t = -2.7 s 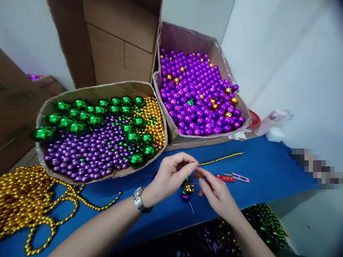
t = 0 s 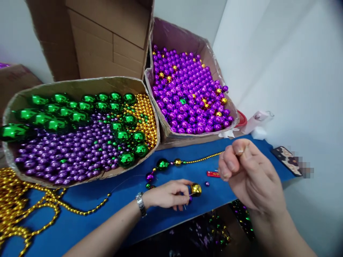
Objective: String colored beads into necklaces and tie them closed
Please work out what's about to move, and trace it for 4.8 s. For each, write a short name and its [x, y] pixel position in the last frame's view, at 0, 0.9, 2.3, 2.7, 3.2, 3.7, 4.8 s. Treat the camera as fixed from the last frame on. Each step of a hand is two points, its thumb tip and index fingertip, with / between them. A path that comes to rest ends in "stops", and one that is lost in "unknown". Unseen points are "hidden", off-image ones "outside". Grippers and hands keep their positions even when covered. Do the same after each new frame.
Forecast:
partly strung bead necklace: [151, 177] [138, 171] [135, 169] [135, 169] [135, 169] [135, 170] [141, 168]
long beading needle: hidden hidden [173, 179] [174, 178] [174, 178] [173, 180] [148, 175]
left hand: [192, 201]/[188, 208] [154, 190]/[152, 199] [173, 185]/[176, 186] [173, 185]/[175, 188] [172, 187]/[177, 186] [170, 186]/[174, 186] [175, 182]/[179, 181]
right hand: [243, 150]/[240, 155] [239, 155]/[234, 153] [178, 181]/[176, 181] [178, 181]/[175, 182] [177, 181]/[174, 179] [175, 184]/[174, 179] [186, 185]/[181, 182]

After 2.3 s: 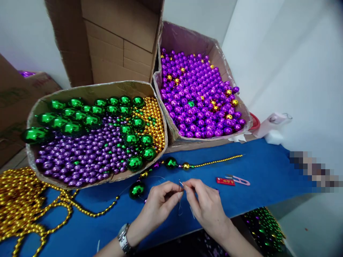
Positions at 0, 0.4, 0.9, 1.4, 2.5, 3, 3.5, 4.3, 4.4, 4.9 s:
partly strung bead necklace: [144, 175] [144, 174] [144, 175] [144, 175] [150, 173] [149, 173] [149, 173] [167, 164] stops
long beading needle: [183, 186] [183, 186] [183, 186] [182, 188] [157, 181] hidden hidden [171, 186] [170, 185] [172, 182]
small light purple bead: [218, 191] [218, 191] [218, 191] [218, 191] [218, 191] [218, 191] [224, 189] [154, 170] [152, 170] [182, 192]
right hand: [188, 189]/[185, 189] [188, 190]/[185, 190] [187, 189]/[183, 187] [184, 193]/[183, 187] [195, 194]/[190, 189] unknown

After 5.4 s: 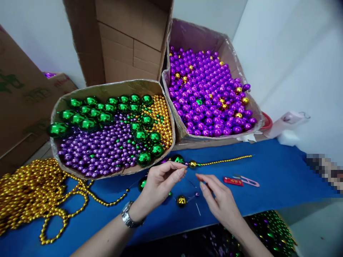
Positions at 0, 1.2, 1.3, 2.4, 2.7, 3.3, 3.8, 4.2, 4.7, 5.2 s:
partly strung bead necklace: [144, 183] [151, 168] [151, 168] [151, 169] [149, 170] [149, 171] [132, 185] stops
long beading needle: [191, 181] [271, 145] [267, 136] [229, 135] [226, 135] [216, 152] [200, 158] [182, 168] [180, 167] [176, 175]
small light purple bead: [197, 194] hidden hidden [163, 207] stops
left hand: [185, 172]/[188, 170] [161, 191]/[166, 192] [164, 193]/[169, 190] [204, 177]/[209, 184] [206, 184]/[206, 188] [180, 194]/[177, 196] [166, 151]/[163, 145] [156, 147]/[159, 136] [156, 154]/[159, 141] [146, 142]/[155, 140]
right hand: [201, 186]/[194, 177] [262, 159]/[255, 154] [255, 160]/[248, 155] [225, 161]/[217, 157] [223, 162]/[216, 157] [214, 174]/[206, 171] [206, 184]/[197, 179] [198, 189]/[190, 184] [198, 187]/[190, 182] [193, 194]/[185, 189]

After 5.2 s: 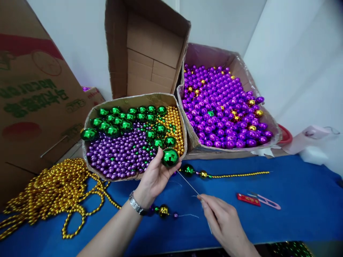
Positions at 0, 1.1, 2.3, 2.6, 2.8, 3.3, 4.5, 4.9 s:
long beading needle: [189, 183] [194, 188] [186, 172] [183, 172] [185, 173] [188, 170] [198, 180] [208, 168]
large green bead: [170, 158] [184, 170] [197, 186] [193, 186] [195, 186] [197, 184] [196, 197] [197, 203]
small gold bead: hidden hidden hidden hidden hidden [180, 152] [195, 170] hidden
left hand: [163, 149]/[171, 147] [180, 169]/[179, 160] [155, 153]/[158, 152] [168, 153]/[170, 154] [172, 153]/[174, 155] [180, 153]/[182, 151] [196, 170]/[197, 172] [215, 137]/[219, 145]
right hand: [206, 206]/[197, 199] [203, 204]/[195, 200] [205, 203]/[203, 209] [203, 200]/[201, 209] [205, 201]/[202, 209] [207, 199]/[206, 208] [208, 194]/[202, 185] [211, 184]/[202, 186]

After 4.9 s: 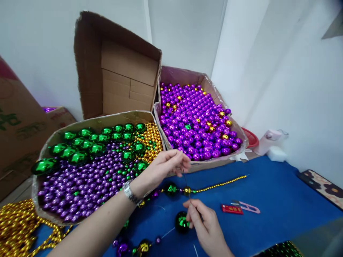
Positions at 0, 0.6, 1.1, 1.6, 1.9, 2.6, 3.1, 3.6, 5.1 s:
long beading needle: [187, 187] [186, 189] [171, 200] [171, 202] [163, 213] [165, 214] [166, 199] [168, 194] [162, 197]
large purple bead: hidden hidden [153, 177] [144, 185] [142, 188] [151, 196] [175, 212] [178, 210] [173, 211]
left hand: [185, 157]/[192, 164] [196, 150]/[199, 144] [152, 178]/[152, 170] [143, 183]/[146, 173] [141, 187]/[143, 180] [151, 196]/[149, 188] [153, 199]/[155, 189] [156, 165]/[157, 165] [145, 181]/[148, 176]
right hand: [190, 207]/[183, 209] [190, 207]/[182, 210] [183, 225]/[175, 222] [184, 227]/[177, 225] [179, 235]/[171, 233] [177, 236]/[168, 237] [181, 227]/[177, 233] [184, 224]/[182, 234] [182, 225]/[179, 235]

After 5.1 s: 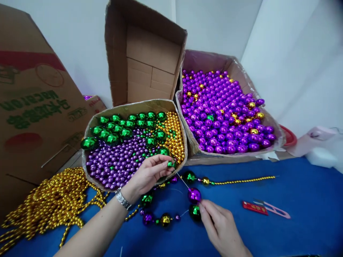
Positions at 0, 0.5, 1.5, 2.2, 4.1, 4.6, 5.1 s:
partly strung bead necklace: [147, 199] [147, 199] [150, 198] [160, 185] [193, 180] stops
long beading needle: [184, 181] [188, 182] [232, 172] [303, 169] hidden hidden hidden
large purple bead: [195, 196] [199, 195] [217, 210] hidden hidden hidden [192, 194]
small green bead: [170, 164] [181, 169] [225, 209] [191, 203] hidden hidden [202, 197]
large gold bead: hidden hidden hidden hidden hidden [240, 104] [195, 148]
left hand: [170, 164]/[172, 160] [181, 170]/[183, 164] [228, 211]/[229, 194] [190, 207]/[190, 203] [245, 121]/[245, 118] [244, 105]/[243, 103] [192, 143]/[198, 144]
right hand: [203, 209]/[200, 217] [208, 208]/[204, 214] [232, 200]/[225, 193] [286, 188]/[281, 184] unknown

